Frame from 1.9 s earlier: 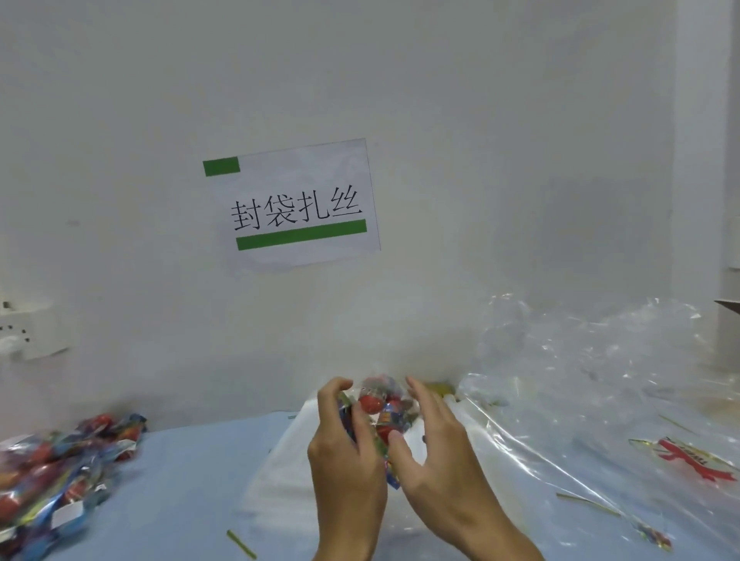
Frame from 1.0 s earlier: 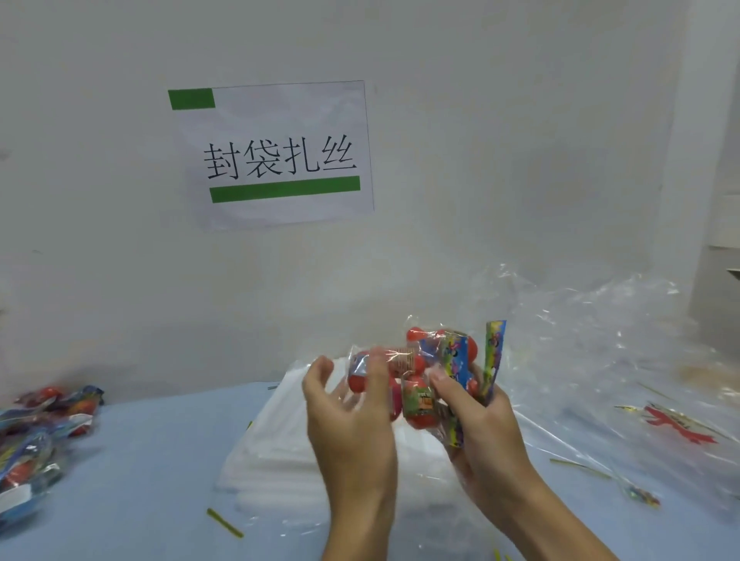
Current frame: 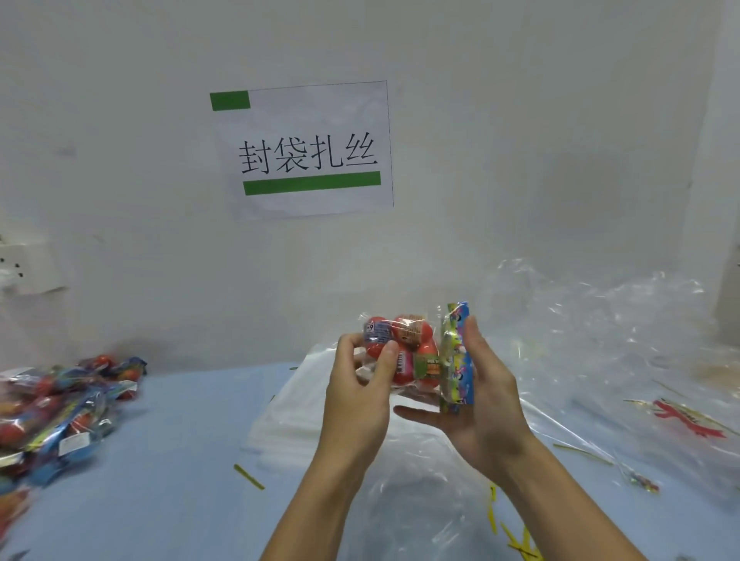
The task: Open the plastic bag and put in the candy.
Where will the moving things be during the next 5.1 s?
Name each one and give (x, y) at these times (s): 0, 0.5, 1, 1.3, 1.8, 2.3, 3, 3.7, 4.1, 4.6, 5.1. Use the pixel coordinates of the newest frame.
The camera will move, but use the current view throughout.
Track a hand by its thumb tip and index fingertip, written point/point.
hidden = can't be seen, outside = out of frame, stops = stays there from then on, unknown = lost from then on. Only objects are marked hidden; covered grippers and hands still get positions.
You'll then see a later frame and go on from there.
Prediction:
bunch of red candy packets: (414, 354) (405, 363) (410, 372) (461, 355) (415, 440) (433, 384) (461, 362) (468, 363) (439, 373) (455, 363) (439, 385)
clear plastic bag: (419, 503) (419, 503) (419, 503) (419, 503) (380, 375) (399, 345) (416, 331) (429, 342) (400, 353) (432, 340) (435, 342)
left hand: (392, 339)/(389, 337) (392, 327)/(395, 334) (404, 329)/(392, 334) (427, 357)/(400, 340) (345, 369)/(349, 381) (378, 380)/(392, 347) (399, 341)/(385, 357) (406, 365)/(398, 379) (388, 331)/(387, 336) (421, 361)/(406, 355) (428, 362)/(437, 369)
right hand: (453, 321)/(405, 330) (394, 367)/(375, 355) (391, 362)/(383, 347) (439, 348)/(435, 331) (411, 446)/(389, 430) (409, 370)/(415, 376) (452, 336)/(450, 351) (455, 341)/(458, 349) (399, 367)/(412, 381) (443, 350)/(440, 345) (409, 393)/(416, 392)

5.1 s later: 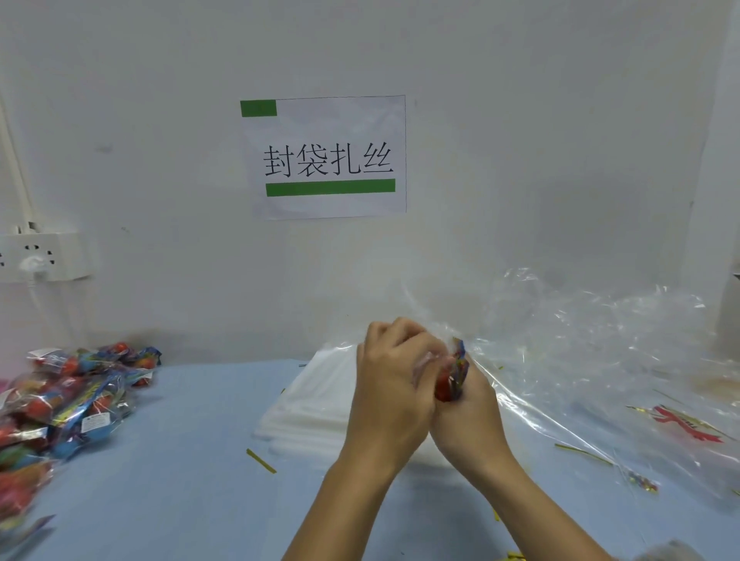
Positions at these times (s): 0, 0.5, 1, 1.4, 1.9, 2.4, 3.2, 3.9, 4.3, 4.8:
bunch of red candy packets: (449, 377) (462, 359) (478, 351) (426, 379) (459, 357) (460, 347) (425, 361) (422, 388) (429, 372) (411, 431)
clear plastic bag: (445, 338) (456, 336) (467, 342) (445, 360) (459, 347) (458, 349) (436, 353) (422, 407) (433, 387) (414, 408)
left hand: (440, 351)/(449, 359) (415, 344)/(392, 322) (429, 399)/(431, 403) (433, 349)/(436, 340) (435, 331)/(427, 315) (437, 344)/(422, 342) (424, 366)/(417, 363) (399, 365)/(396, 372) (391, 334)/(379, 325) (356, 339)/(364, 347)
right hand: (419, 384)/(426, 382) (443, 343)/(439, 340) (474, 334)/(466, 333) (417, 397)/(407, 402) (436, 360)/(437, 360) (440, 358)/(436, 359) (408, 368)/(384, 376) (446, 351)/(433, 361) (475, 339)/(469, 339) (447, 366)/(451, 356)

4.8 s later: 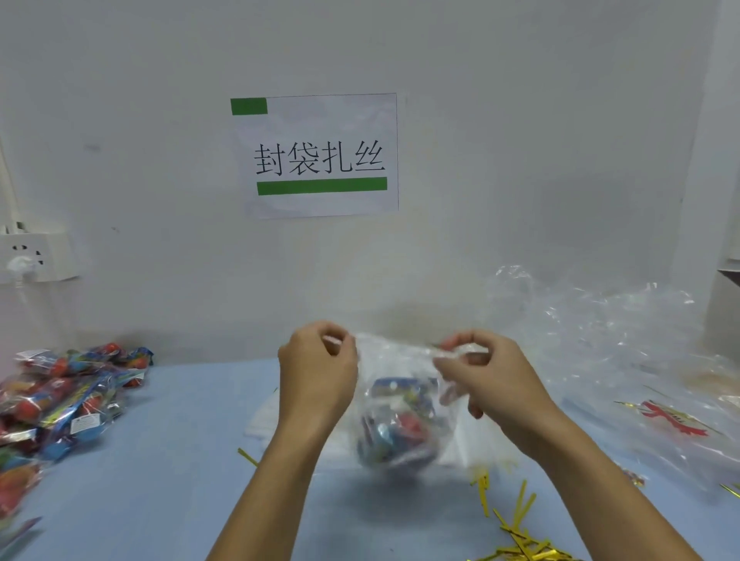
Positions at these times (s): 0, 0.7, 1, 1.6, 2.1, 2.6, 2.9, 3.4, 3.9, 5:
bunch of red candy packets: (400, 428) (410, 437) (414, 451) (414, 458) (405, 461) (415, 444) (417, 447) (409, 439) (413, 451) (410, 450)
clear plastic bag: (402, 405) (408, 404) (409, 411) (414, 415) (410, 433) (415, 422) (418, 427) (415, 429) (417, 446) (415, 437)
left hand: (345, 337)/(353, 345) (334, 326)/(339, 323) (326, 339)/(348, 321) (344, 330)/(356, 317) (359, 350)/(387, 328) (369, 468)/(369, 405) (355, 445)/(366, 416) (342, 433)/(368, 405) (352, 426)/(371, 394) (350, 429)/(371, 396)
right hand: (437, 363)/(441, 353) (462, 346)/(464, 355) (472, 344)/(456, 334) (468, 325)/(453, 310) (455, 406)/(441, 410) (460, 384)/(466, 393) (443, 385)/(435, 391) (432, 355)/(437, 372) (421, 392)/(397, 394) (413, 388)/(407, 391)

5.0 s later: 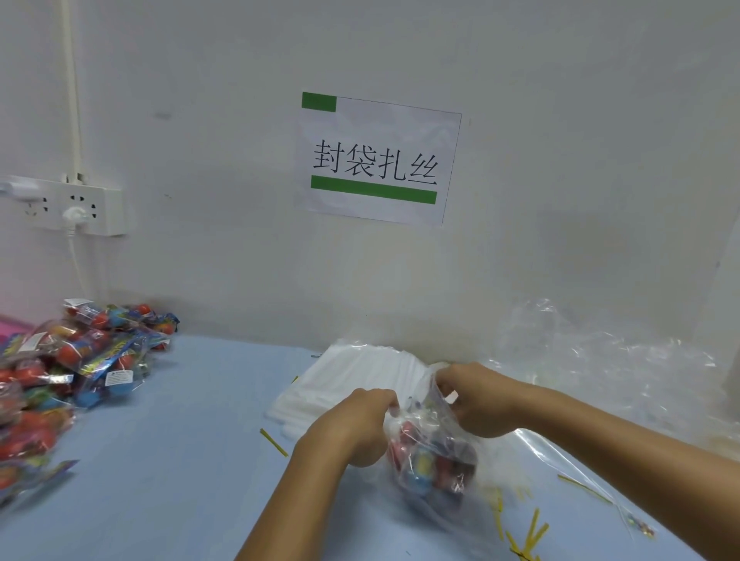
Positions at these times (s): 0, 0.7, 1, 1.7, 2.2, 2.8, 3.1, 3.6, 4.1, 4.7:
bunch of red candy packets: (431, 460) (435, 475) (436, 471) (443, 446) (448, 425) (413, 451) (408, 461) (390, 426) (400, 437) (421, 441)
clear plastic bag: (437, 449) (437, 459) (436, 453) (431, 428) (454, 426) (429, 439) (424, 450) (400, 400) (414, 403) (432, 405)
left hand: (376, 430)/(397, 401) (370, 428)/(394, 402) (373, 421)/(392, 400) (343, 395)/(372, 398) (426, 400)/(401, 378) (423, 397)/(433, 375) (405, 391)/(406, 377) (373, 342)/(363, 369) (385, 346)/(375, 374) (190, 340)/(158, 308)
right hand: (443, 402)/(435, 403) (459, 422)/(456, 421) (446, 424)/(439, 424) (466, 422)/(446, 429) (472, 398)/(475, 405) (446, 429)/(443, 435) (454, 428)/(445, 447) (443, 334)/(430, 327) (444, 383)/(442, 391) (494, 358)/(475, 343)

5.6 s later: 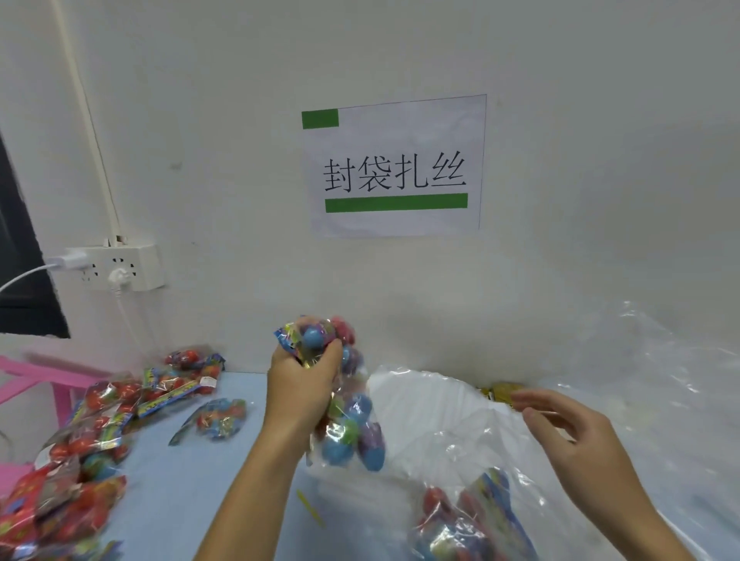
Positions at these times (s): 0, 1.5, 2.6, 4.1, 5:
packet of purple, blue and red candy: (356, 434) (387, 486) (381, 366) (500, 393) (493, 392)
packet of blue, green and red candy: hidden (327, 547) (327, 547) (393, 386) (486, 358)
packet of blue, yellow and red candy: (324, 345) (329, 480) stops
multicolored candy packets: (217, 419) (267, 429) (263, 434) stops
left hand: (341, 340)/(336, 338) (285, 384)/(267, 409) (410, 370)/(371, 353) (374, 349)/(372, 366) (450, 361)/(429, 346)
right hand: (522, 413)/(507, 405) (512, 423)/(498, 404) (518, 377)/(502, 373) (504, 372)/(503, 367) (511, 359)/(507, 357)

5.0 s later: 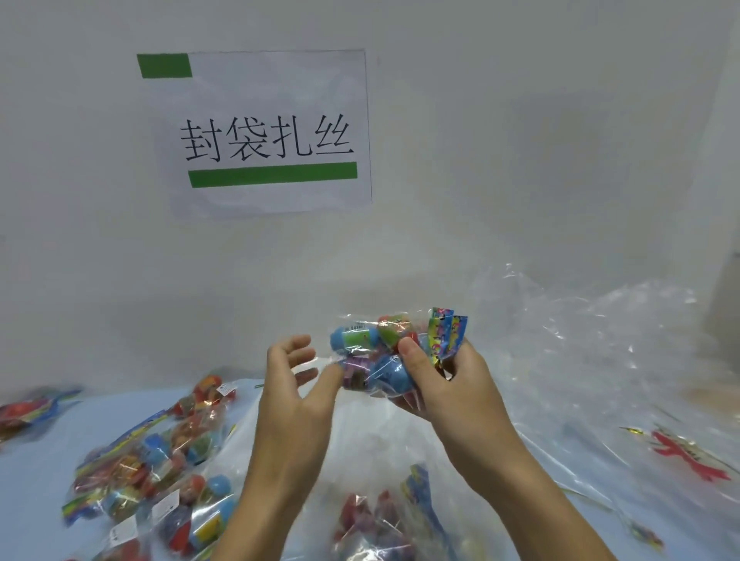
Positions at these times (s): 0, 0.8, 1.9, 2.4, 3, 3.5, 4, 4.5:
bunch of red candy packets: (382, 526) (382, 526) (382, 526) (382, 526) outside (376, 548) (356, 544) (367, 543)
clear plastic bag: (399, 497) (399, 497) (399, 497) (399, 497) (419, 520) (406, 506) (393, 502) (392, 501)
packet of purple, blue and red candy: (387, 372) (378, 389) (398, 406) (521, 382) (459, 400) (466, 472) (434, 458) (410, 457)
packet of blue, green and red candy: (384, 335) (374, 349) (382, 348) (523, 329) (456, 353) (451, 418) (427, 407) (406, 406)
left hand: (341, 346)/(319, 333) (357, 319)/(360, 355) (360, 314)/(357, 368) (425, 357)/(398, 358) (390, 427)/(392, 423) (380, 388)/(413, 379) (381, 375)/(394, 356) (356, 372)/(356, 393)
right hand: (402, 335)/(400, 333) (372, 352)/(364, 368) (365, 350)/(356, 388) (498, 339)/(500, 346) (447, 353)/(439, 370) (434, 429)/(446, 422) (409, 413)/(425, 413) (381, 415)/(397, 414)

